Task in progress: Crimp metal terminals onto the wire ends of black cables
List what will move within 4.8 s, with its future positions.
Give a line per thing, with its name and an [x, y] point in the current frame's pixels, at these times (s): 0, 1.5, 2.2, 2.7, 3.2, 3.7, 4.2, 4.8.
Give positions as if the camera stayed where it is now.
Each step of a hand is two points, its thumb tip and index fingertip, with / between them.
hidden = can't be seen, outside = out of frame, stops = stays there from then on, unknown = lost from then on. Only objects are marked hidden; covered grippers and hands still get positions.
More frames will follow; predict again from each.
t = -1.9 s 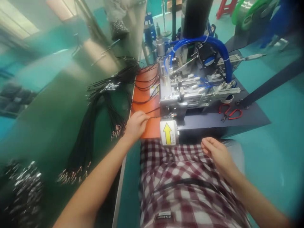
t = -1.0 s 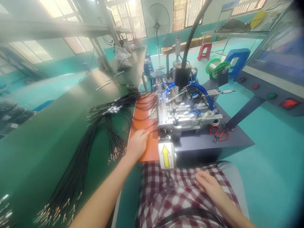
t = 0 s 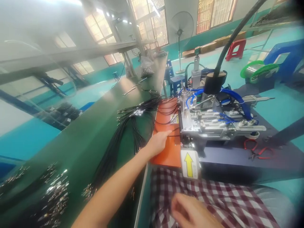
black cable with stripped wire ends: hidden [161, 135] [161, 135] [162, 134] [162, 132] [162, 131] stops
left hand: [165, 138]/[172, 132] [174, 159]/[181, 162] [180, 150]/[184, 154] [189, 144]/[191, 148] [188, 144]/[186, 147] [188, 142]/[188, 143] [190, 142]/[188, 142] [188, 138]/[188, 140]

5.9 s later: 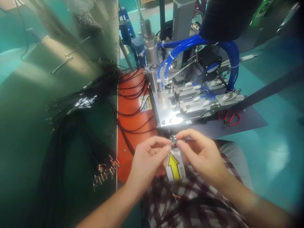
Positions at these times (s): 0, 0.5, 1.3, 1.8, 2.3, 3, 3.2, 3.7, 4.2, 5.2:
left hand: [171, 146]/[171, 146] [170, 146]/[168, 147] [171, 147]/[169, 147] [172, 146]/[170, 150] [171, 146]/[169, 152] [172, 146]/[169, 151] [170, 146]/[168, 150] [168, 146]/[167, 150] [169, 150]/[167, 153] [168, 145]/[167, 152]
right hand: [178, 142]/[176, 142] [177, 145]/[175, 142] [172, 145]/[174, 150] [179, 146]/[180, 153] [176, 142]/[179, 150] [178, 144]/[180, 150] [175, 147]/[177, 154] [175, 148]/[175, 153] [173, 149]/[177, 155] [171, 152]/[173, 161]

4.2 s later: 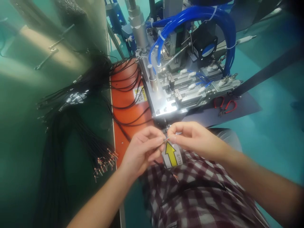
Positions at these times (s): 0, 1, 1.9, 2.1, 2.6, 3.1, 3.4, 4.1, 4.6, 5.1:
left hand: [164, 138]/[162, 141] [162, 133]/[162, 141] [167, 139]/[165, 146] [167, 138]/[169, 141] [169, 131]/[170, 137] [168, 130]/[167, 137] [169, 130]/[167, 136] [170, 134]/[170, 140] [171, 139]/[172, 144] [172, 141]/[174, 145]
right hand: [167, 137]/[172, 142] [166, 140]/[168, 149] [167, 134]/[169, 140] [170, 132]/[171, 139] [170, 130]/[172, 135] [169, 129]/[171, 136] [170, 129]/[171, 135] [170, 131]/[172, 135] [176, 134]/[175, 138] [177, 133]/[179, 140]

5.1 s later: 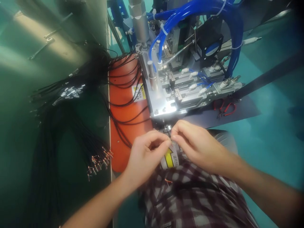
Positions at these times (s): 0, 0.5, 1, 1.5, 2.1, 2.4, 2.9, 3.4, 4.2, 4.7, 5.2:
black cable with stripped wire ends: [120, 131] [119, 130] [118, 131] [119, 129] [125, 128] [126, 127] [125, 127] [125, 127] [124, 128] stops
left hand: [170, 143]/[171, 147] [168, 136]/[167, 140] [169, 136]/[168, 140] [171, 133]/[169, 137] [172, 128]/[171, 132] stops
right hand: [175, 135]/[176, 142] [170, 136]/[170, 142] [168, 133]/[168, 135] [170, 131]/[170, 135] [176, 125]/[174, 129] [172, 128]/[173, 131] [174, 128]/[174, 131] [172, 128]/[174, 132] [172, 125]/[174, 131] [176, 123]/[175, 131] [173, 124]/[175, 131]

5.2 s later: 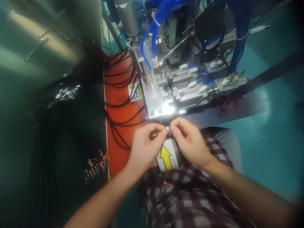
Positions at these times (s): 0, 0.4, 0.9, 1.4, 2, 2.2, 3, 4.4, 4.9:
left hand: [169, 131]/[168, 135] [160, 134]/[164, 134] [156, 135]/[164, 130] stops

